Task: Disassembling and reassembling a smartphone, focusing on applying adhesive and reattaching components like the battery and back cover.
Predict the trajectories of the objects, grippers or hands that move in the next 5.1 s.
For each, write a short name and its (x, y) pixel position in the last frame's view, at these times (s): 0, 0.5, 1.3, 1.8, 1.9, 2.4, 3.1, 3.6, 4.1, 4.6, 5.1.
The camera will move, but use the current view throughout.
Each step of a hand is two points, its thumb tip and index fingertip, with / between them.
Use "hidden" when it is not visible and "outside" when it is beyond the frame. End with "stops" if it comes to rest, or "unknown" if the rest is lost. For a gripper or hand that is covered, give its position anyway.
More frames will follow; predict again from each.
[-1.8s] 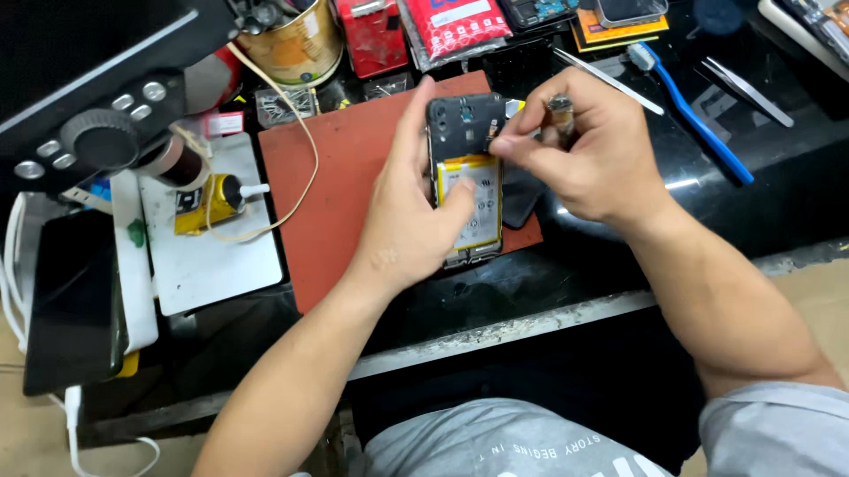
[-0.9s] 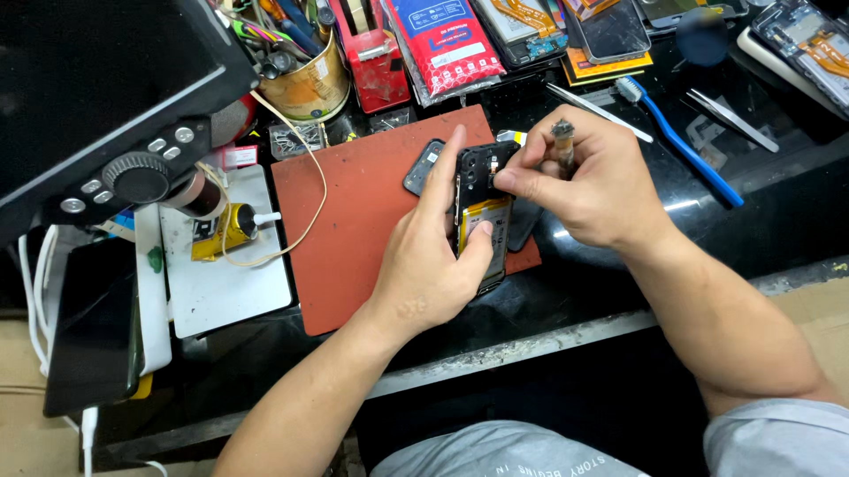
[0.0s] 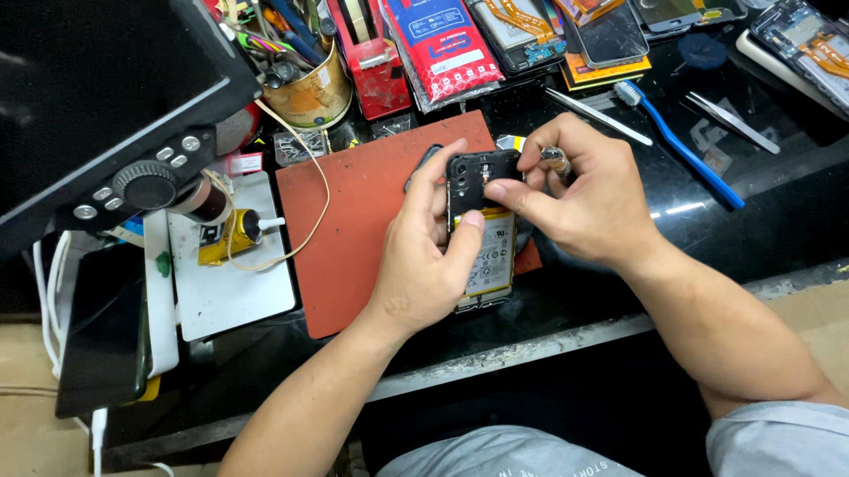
opened smartphone with exposed yellow-edged battery: (483, 225) (476, 234) (468, 240) (459, 225) (450, 215) (441, 187) (424, 180) (414, 178) stops
small screwdriver with taped dark handle: (557, 168) (554, 173) (520, 247) (522, 238) (555, 204) (529, 177) (498, 178) (498, 184) stops
left hand: (473, 218)/(463, 147) (470, 208)/(455, 164) (464, 213)/(449, 167) (454, 197)/(436, 148) (440, 186)/(418, 139) (443, 184)/(388, 133) (451, 183)/(446, 159) (439, 179)/(435, 161) (433, 180)/(434, 167) stops
right hand: (492, 185)/(527, 170) (496, 195)/(518, 163) (499, 191)/(472, 186) (490, 194)/(475, 167) (498, 184)/(503, 141) (469, 194)/(460, 177) (487, 193)/(486, 144) (484, 194)/(486, 163) (486, 183)/(479, 168) (491, 188)/(481, 171) (493, 186)/(486, 172)

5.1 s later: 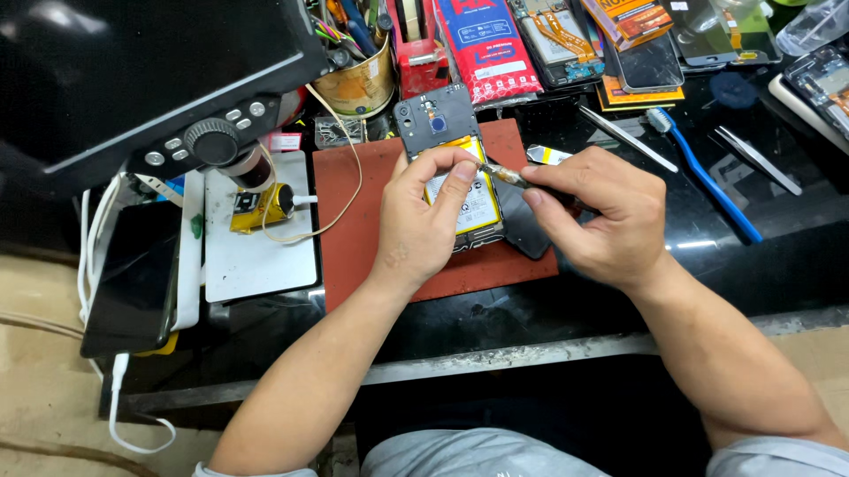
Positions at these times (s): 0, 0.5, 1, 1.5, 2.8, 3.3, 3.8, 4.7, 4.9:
opened smartphone with exposed yellow-edged battery: (448, 167) (447, 161) (413, 121) (420, 121) (428, 123) (426, 121) (451, 148) (466, 159) (464, 156)
left hand: (470, 168)/(473, 162) (455, 163)/(464, 143) (418, 164)/(420, 105) (425, 167)/(434, 109) (429, 176)/(453, 120) (428, 177)/(452, 119) (460, 166)/(470, 144) (470, 169)/(480, 169) (468, 165)/(478, 170)
right hand: (529, 185)/(524, 170) (536, 184)/(530, 172) (546, 176)/(537, 165) (539, 180)/(525, 166) (514, 198)/(509, 150) (515, 192)/(511, 163) (544, 183)/(544, 166) (539, 190)/(528, 173) (537, 196)/(528, 179)

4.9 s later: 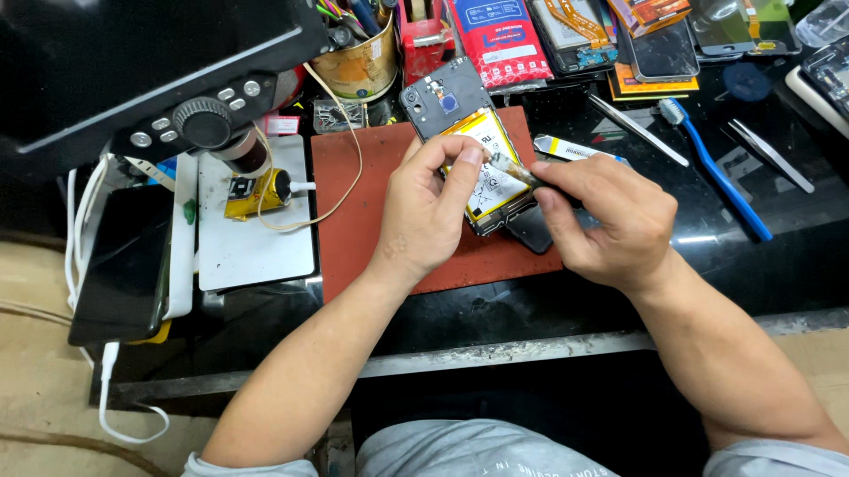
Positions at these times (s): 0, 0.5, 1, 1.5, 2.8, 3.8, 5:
opened smartphone with exposed yellow-edged battery: (470, 144) (468, 145) (467, 145) (468, 144) (471, 154) (474, 154) (449, 130)
small screwdriver with taped dark handle: (541, 183) (541, 182) (540, 181) (542, 181) (558, 165) (569, 168) (537, 130)
left hand: (474, 154)/(484, 159) (475, 155)/(486, 157) (475, 154)/(488, 153) (475, 161)/(485, 153) (474, 189)/(500, 190) (470, 192)/(498, 187) (448, 179)/(474, 164)
right hand: (546, 188)/(538, 170) (542, 184)/(539, 172) (538, 187)/(536, 173) (533, 183)/(530, 167) (550, 164)/(548, 157) (568, 161)/(574, 134) (528, 136)/(514, 93)

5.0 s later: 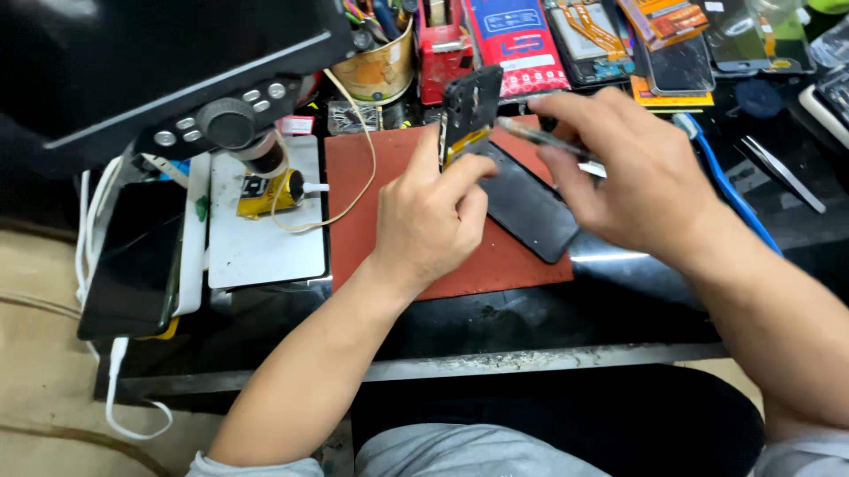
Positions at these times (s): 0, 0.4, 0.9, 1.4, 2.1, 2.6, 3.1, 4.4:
opened smartphone with exposed yellow-edged battery: (468, 138) (419, 109) (429, 112) (429, 126) (431, 121) (433, 117) (433, 120) (453, 126)
small screwdriver with taped dark handle: (557, 142) (499, 99) (513, 108) (530, 106) (512, 128) (522, 128) (514, 130) (500, 148)
left hand: (465, 186)/(492, 172) (420, 144)/(449, 133) (426, 150)/(456, 139) (435, 139)/(453, 116) (440, 129)/(444, 124) (436, 125)/(441, 122) (439, 128)/(446, 121) (460, 178)/(484, 163)
right hand: (547, 147)/(537, 104) (495, 86)/(495, 81) (490, 125)/(481, 68) (529, 106)/(517, 81) (502, 129)/(499, 118) (516, 128)/(506, 118) (511, 134)/(502, 122) (511, 147)/(482, 153)

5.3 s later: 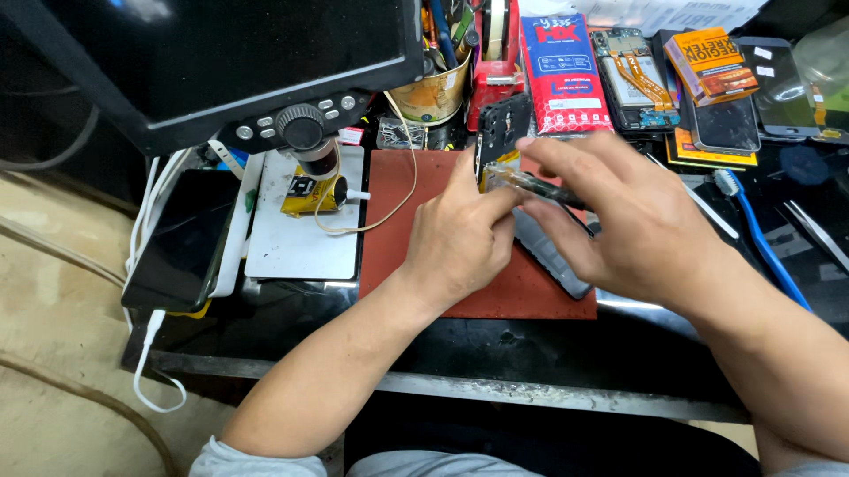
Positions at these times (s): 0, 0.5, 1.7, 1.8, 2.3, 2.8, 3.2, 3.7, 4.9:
opened smartphone with exposed yellow-edged battery: (501, 156) (502, 157) (486, 152) (485, 152) (483, 150) (484, 152) (482, 152) (486, 155) (459, 128)
small screwdriver with taped dark handle: (549, 191) (546, 189) (573, 164) (572, 164) (565, 169) (566, 170) (568, 173) (587, 161) (569, 201)
left hand: (508, 209)/(523, 199) (506, 212)/(526, 200) (497, 170)/(503, 149) (498, 168)/(504, 154) (490, 160)/(499, 153) (488, 158)/(498, 155) (487, 157)/(499, 157) (488, 171)/(509, 151) (456, 166)/(474, 116)
right hand: (533, 201)/(528, 143) (538, 192)/(531, 160) (588, 150)/(572, 156) (587, 152)/(570, 154) (571, 164)/(555, 155) (568, 172)/(552, 157) (563, 174)/(549, 161) (584, 160)/(578, 151) (555, 207)/(549, 196)

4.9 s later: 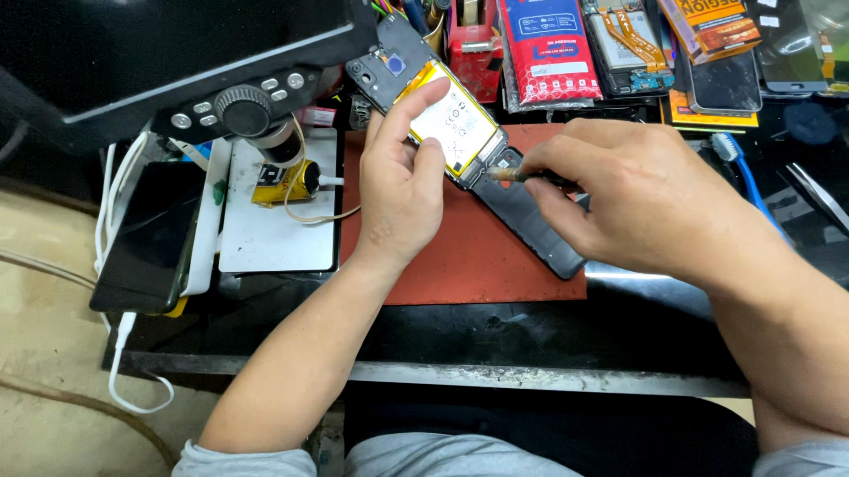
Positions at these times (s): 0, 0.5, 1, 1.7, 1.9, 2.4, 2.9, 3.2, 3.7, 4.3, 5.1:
opened smartphone with exposed yellow-edged battery: (427, 103) (433, 101) (432, 102) (434, 101) (435, 100) (437, 102) (464, 122) (461, 119) (462, 120) (458, 118) (476, 143)
small screwdriver with taped dark handle: (547, 178) (543, 182) (538, 179) (540, 177) (546, 178) (566, 161) (557, 139) (558, 139) (550, 152) (547, 148) (584, 99)
left hand: (428, 145)/(443, 89) (432, 150)/(447, 87) (429, 156)/(442, 85) (431, 158)/(441, 82) (433, 158)/(441, 83) (445, 139)/(457, 96) (474, 152)/(486, 134) (474, 150)/(481, 130) (468, 146)/(481, 140) (466, 139)/(476, 138) (470, 173)/(511, 154)
right hand: (531, 186)/(525, 173) (543, 199)/(503, 150) (529, 185)/(512, 155) (525, 186)/(514, 159) (536, 191)/(505, 152) (551, 171)/(526, 146) (564, 129)/(552, 122) (566, 126)/(549, 122) (559, 136)/(533, 134) (544, 151)/(534, 134) (594, 102)/(575, 111)

